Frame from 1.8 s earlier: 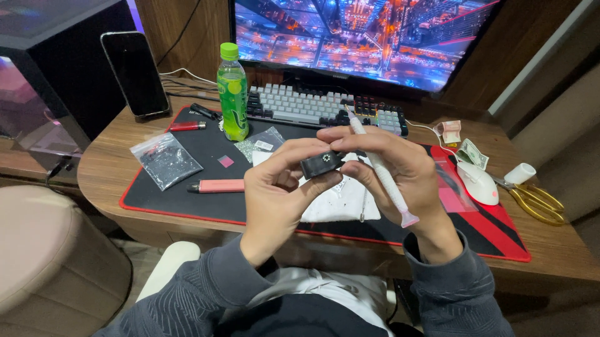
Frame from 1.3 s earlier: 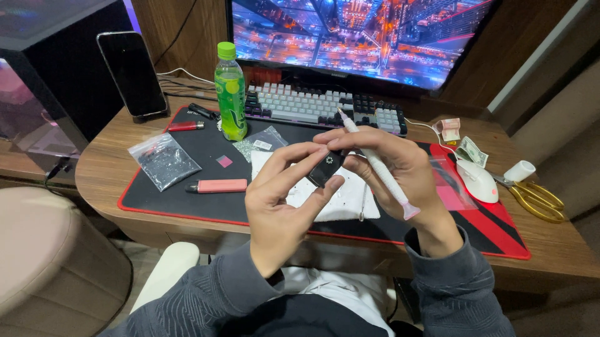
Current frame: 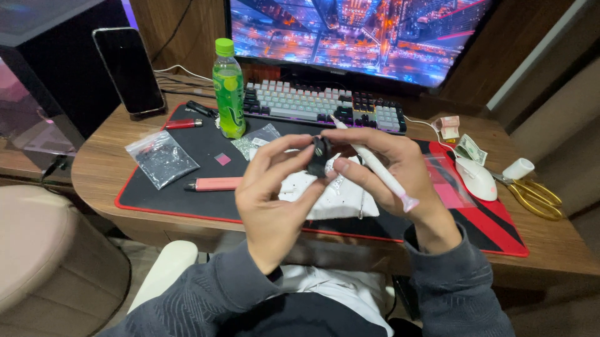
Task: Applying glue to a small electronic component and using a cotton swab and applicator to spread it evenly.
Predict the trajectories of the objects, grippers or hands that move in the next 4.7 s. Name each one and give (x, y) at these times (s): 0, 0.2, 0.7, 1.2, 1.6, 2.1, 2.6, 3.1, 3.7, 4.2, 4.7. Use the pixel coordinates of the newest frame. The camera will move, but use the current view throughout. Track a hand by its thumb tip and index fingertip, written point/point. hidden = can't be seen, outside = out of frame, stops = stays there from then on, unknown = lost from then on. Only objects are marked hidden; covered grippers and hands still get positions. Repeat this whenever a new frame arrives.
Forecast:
small black component with ring emblem: (318, 156) (285, 142) (296, 180) (304, 195) (325, 218) (389, 173) (388, 199) (365, 176) (366, 184) (368, 190) (372, 197)
white applicator pen with pink end: (374, 164) (359, 168) (320, 191) (320, 191) (320, 191) (320, 191) hidden hidden hidden hidden hidden
metal tweezers: hidden hidden hidden (390, 203) (382, 168) (480, 150) (517, 170) (503, 160) (480, 196) (491, 222) (494, 235)
left hand: (329, 170)/(314, 148) (291, 155)/(281, 135) (303, 187)/(296, 172) (315, 202)/(306, 189) (334, 229)/(328, 212) (380, 172)/(399, 142) (374, 201)/(403, 168) (350, 167)/(382, 148) (351, 177)/(381, 155) (354, 182)/(379, 156) (357, 190)/(384, 163)
right hand: (336, 163)/(327, 137) (341, 169)/(327, 155) (338, 170)/(319, 154) (396, 215)/(406, 215) (378, 177)/(388, 166) (484, 175)/(502, 163) (483, 190)/(494, 153) (490, 165)/(496, 156) (444, 192)/(440, 186) (449, 212)/(444, 207) (446, 214)/(448, 213)

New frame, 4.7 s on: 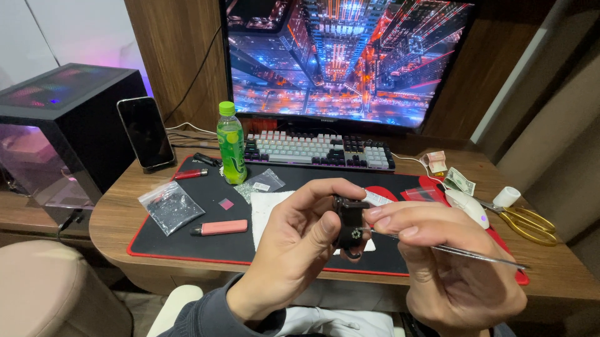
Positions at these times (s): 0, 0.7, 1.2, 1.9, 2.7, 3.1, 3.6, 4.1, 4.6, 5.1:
small black component with ring emblem: (350, 225) (349, 225) (348, 223) (348, 223) (348, 217) (344, 224) (347, 238) stops
metal tweezers: (446, 249) (442, 249) (440, 249) (440, 249) (445, 236) (466, 251) (452, 257) (450, 264) stops
left hand: (334, 219)/(360, 196) (333, 218)/(359, 195) (334, 215)/(358, 193) (335, 216)/(358, 194) (333, 221)/(356, 174) (362, 242)/(339, 212) (364, 253)/(330, 236) (357, 250)/(329, 237) stops
right hand: (408, 234)/(410, 233) (407, 237)/(407, 236) (404, 239)/(403, 234) (403, 239)/(404, 234) (412, 231)/(412, 225) (451, 248)/(445, 243) (420, 244)/(420, 240) (413, 250)/(413, 247) stops

